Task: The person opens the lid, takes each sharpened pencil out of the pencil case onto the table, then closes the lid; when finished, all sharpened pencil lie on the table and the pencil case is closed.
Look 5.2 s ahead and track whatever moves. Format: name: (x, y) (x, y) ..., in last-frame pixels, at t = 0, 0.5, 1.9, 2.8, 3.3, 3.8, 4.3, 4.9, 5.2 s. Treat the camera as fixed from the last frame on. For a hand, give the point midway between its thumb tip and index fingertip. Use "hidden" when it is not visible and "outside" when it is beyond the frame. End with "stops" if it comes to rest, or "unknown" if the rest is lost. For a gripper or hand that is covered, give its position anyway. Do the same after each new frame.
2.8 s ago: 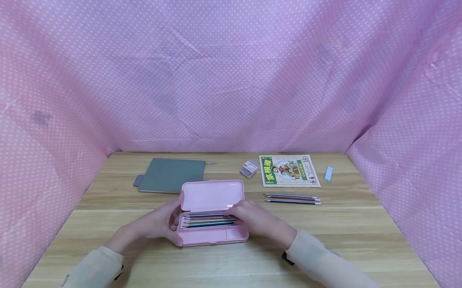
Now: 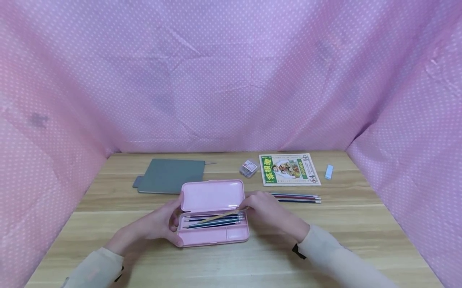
yellow pencil: (222, 215) (264, 202) (294, 205) (293, 204) (293, 209) stops
right hand: (241, 212) (275, 203) (313, 207) (309, 203) (279, 202) (242, 206) (226, 219) stops

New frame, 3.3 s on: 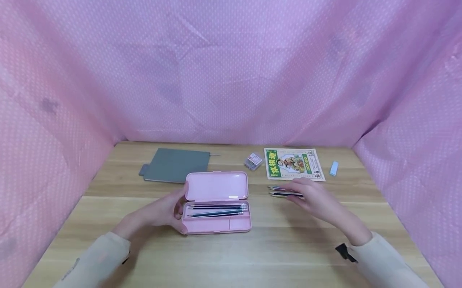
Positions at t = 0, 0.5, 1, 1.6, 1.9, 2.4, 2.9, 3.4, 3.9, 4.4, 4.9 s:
right hand: (283, 195) (246, 198) (229, 210) stops

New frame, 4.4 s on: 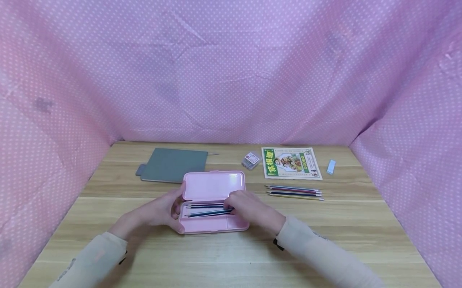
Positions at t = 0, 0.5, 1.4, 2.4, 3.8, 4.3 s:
teal pencil: (212, 213) (212, 213) (215, 206) (294, 197) stops
right hand: (224, 212) (225, 213) (225, 207) (306, 202) (308, 203) (303, 198)

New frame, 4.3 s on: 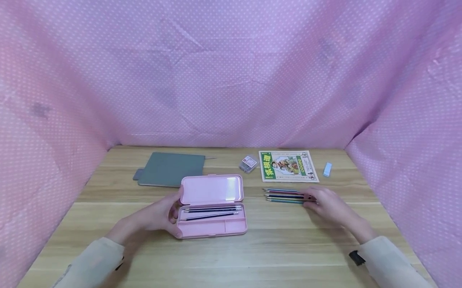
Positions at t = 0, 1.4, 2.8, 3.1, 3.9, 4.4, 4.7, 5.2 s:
dark blue pencil: (212, 208) (212, 208) (212, 208) (212, 208) (211, 214) (212, 211) (214, 207) (231, 195)
right hand: (300, 200) (232, 208) (224, 214) (223, 213) (223, 214) (223, 211) (227, 207) (246, 199)

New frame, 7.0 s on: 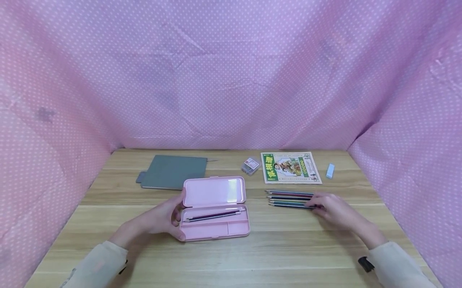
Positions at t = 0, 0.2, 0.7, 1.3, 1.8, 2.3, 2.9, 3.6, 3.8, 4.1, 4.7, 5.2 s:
right hand: (310, 211) (309, 211) (310, 209) (310, 209) (301, 201) (268, 209) (234, 214) (225, 219) stops

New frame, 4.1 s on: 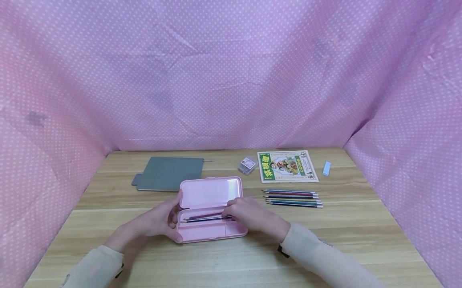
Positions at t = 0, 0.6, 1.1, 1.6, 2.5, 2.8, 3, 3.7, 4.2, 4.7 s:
dark blue striped pencil: (209, 219) (210, 221) (211, 222) (214, 219) (264, 204) (285, 204) (289, 206) (294, 209) stops
right hand: (223, 219) (224, 219) (224, 220) (227, 214) (280, 207) (301, 207) (306, 210) (313, 214) stops

